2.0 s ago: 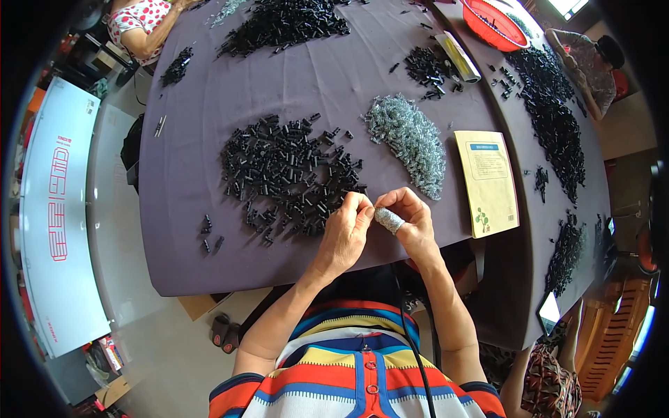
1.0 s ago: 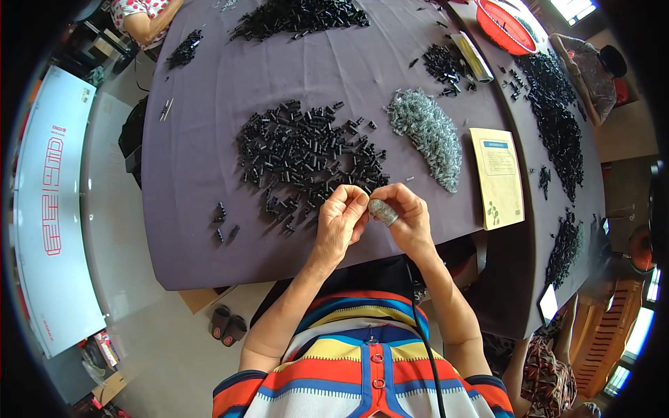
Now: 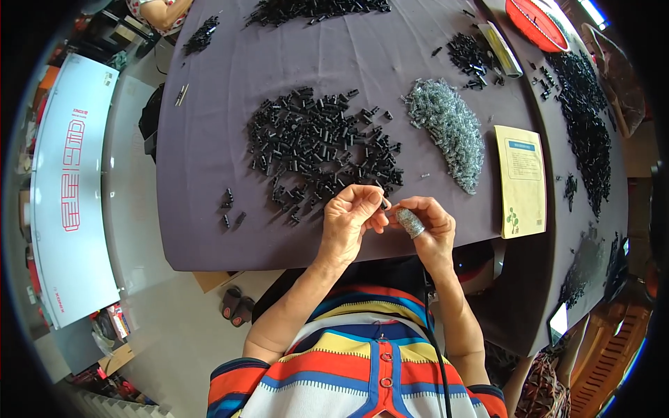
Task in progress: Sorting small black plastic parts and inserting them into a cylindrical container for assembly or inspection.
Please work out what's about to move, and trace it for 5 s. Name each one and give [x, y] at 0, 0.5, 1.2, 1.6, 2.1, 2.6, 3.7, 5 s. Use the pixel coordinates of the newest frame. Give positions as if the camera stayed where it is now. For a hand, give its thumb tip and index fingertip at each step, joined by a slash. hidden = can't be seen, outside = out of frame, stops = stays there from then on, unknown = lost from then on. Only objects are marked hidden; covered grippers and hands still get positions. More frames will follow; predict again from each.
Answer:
black plastic tube: [385, 203] [388, 207] [390, 218] [378, 220] [363, 222] [357, 222] [360, 216] [364, 208]
left hand: [374, 193]/[378, 195] [379, 193]/[380, 200] [383, 208]/[384, 213] [371, 229]/[372, 232] [348, 218]/[355, 212] [343, 218]/[350, 212] [349, 212]/[355, 207] [359, 209]/[359, 197]
right hand: [400, 217]/[399, 205] [404, 227]/[403, 213] [394, 228]/[397, 222] [374, 248]/[382, 237] [410, 200]/[399, 186] [408, 205]/[395, 188] [399, 219]/[388, 201] [384, 226]/[377, 213]

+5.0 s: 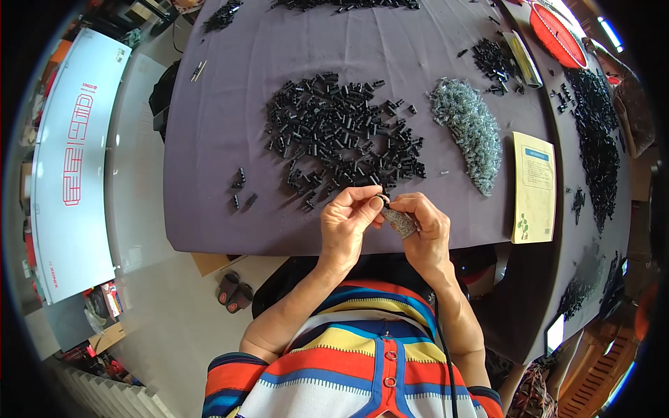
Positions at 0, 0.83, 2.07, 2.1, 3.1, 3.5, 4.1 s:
black plastic tube: [383, 199] [385, 200] [381, 198] [381, 198] [402, 219] [420, 204] [415, 203]
left hand: [377, 200]/[378, 188] [382, 200]/[384, 192] [375, 199]/[377, 187] [375, 199]/[378, 188] [397, 214]/[394, 194] [414, 197]/[412, 185] [410, 201]/[408, 180]
right hand: [400, 220]/[396, 205] [397, 225]/[391, 211] [396, 220]/[391, 203] [397, 220]/[391, 204] [389, 233]/[396, 206] [406, 217]/[414, 194] [399, 223]/[411, 188]

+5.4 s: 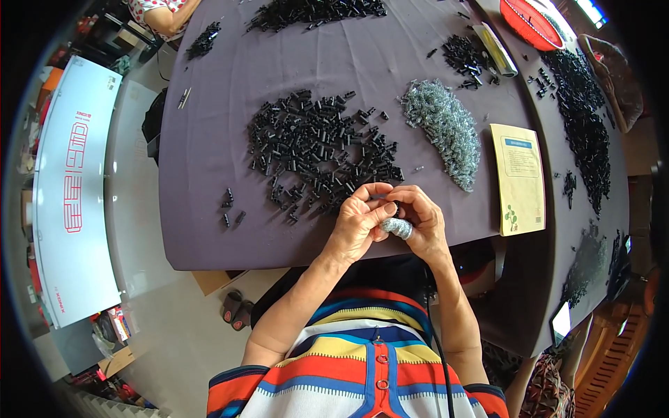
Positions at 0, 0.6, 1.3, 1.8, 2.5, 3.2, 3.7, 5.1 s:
left hand: [391, 205]/[389, 187] [389, 202]/[389, 184] [386, 194]/[383, 182] [386, 193]/[383, 178] [386, 199]/[384, 185] [382, 203]/[382, 183] [385, 209]/[384, 187] [390, 213]/[387, 189]
right hand: [383, 222]/[390, 198] [383, 218]/[389, 194] [382, 216]/[385, 194] [382, 214]/[384, 190] [381, 224]/[386, 199] [379, 232]/[385, 195] stops

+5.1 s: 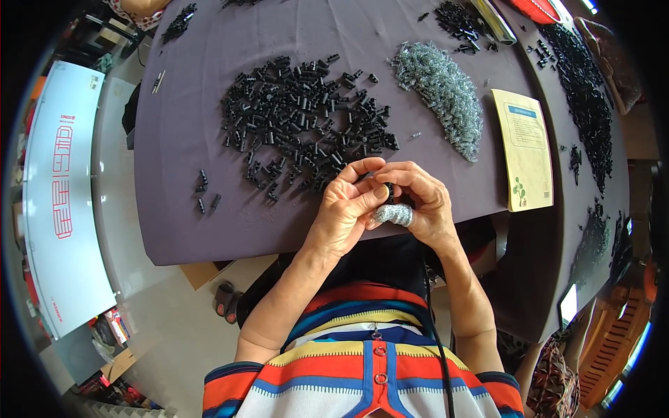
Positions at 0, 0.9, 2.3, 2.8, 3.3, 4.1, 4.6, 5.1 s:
left hand: [384, 187]/[380, 160] [384, 190]/[382, 164] [346, 198]/[338, 185] [229, 193]/[217, 188] [238, 185]/[208, 159] [203, 188]/[203, 176] [278, 167]/[279, 156] [362, 160]/[365, 144]
right hand: [372, 216]/[379, 179] [375, 212]/[382, 183] [398, 208]/[394, 171] [392, 200]/[389, 174] [393, 201]/[391, 178] [433, 157]/[424, 134] [429, 152]/[425, 138] [428, 159]/[425, 141]

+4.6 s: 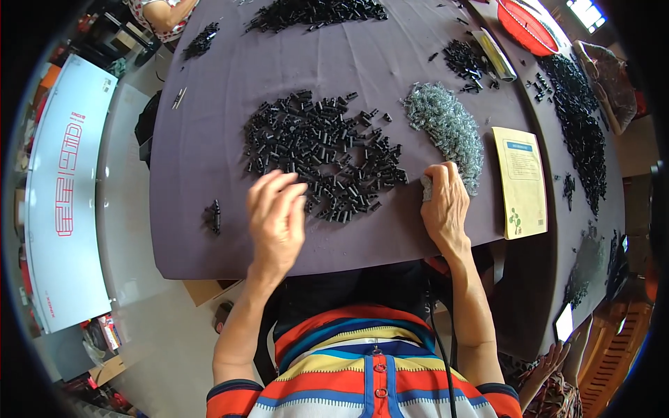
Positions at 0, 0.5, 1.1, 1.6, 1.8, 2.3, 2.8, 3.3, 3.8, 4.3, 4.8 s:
black plastic tube: hidden hidden hidden [387, 193] [387, 200] [371, 210] [354, 219] [358, 217] [379, 217] [379, 209] [382, 209]
left hand: [298, 196]/[300, 186] [374, 193]/[377, 179] [378, 167]/[382, 159] [386, 197]/[385, 184] [384, 204]/[387, 194] [377, 235]/[379, 227] [354, 222]/[354, 213] [360, 220]/[361, 211] [376, 219]/[377, 209] [377, 213]/[377, 198] [383, 212]/[379, 201]
right hand: [434, 187]/[430, 174] [433, 193]/[431, 177] [429, 193]/[426, 178] [414, 206]/[410, 189] [408, 210]/[402, 195] [385, 235]/[387, 224] [392, 216]/[381, 206] [398, 218]/[388, 203] [391, 224]/[390, 217] [389, 223]/[389, 215] [394, 217]/[393, 213]

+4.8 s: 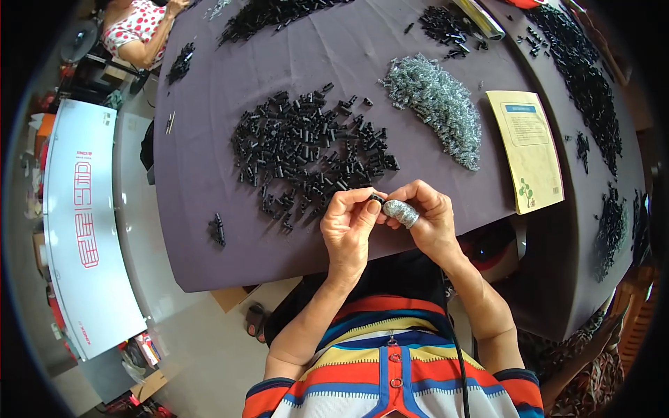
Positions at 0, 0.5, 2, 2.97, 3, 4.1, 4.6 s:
black plastic tube: [376, 199] [377, 195] [389, 214] [347, 231] [342, 232] hidden [232, 229]
left hand: [376, 202]/[371, 191] [375, 199]/[371, 188] [380, 210]/[373, 187] [358, 223]/[356, 211] [352, 223]/[351, 211] [233, 222]/[228, 216] [347, 178]/[346, 170]
right hand: [391, 204]/[389, 202] [385, 206]/[388, 201] [375, 230]/[381, 207] [436, 122]/[435, 118] [436, 122]/[436, 118] [427, 161]/[423, 142] [434, 165]/[424, 144]

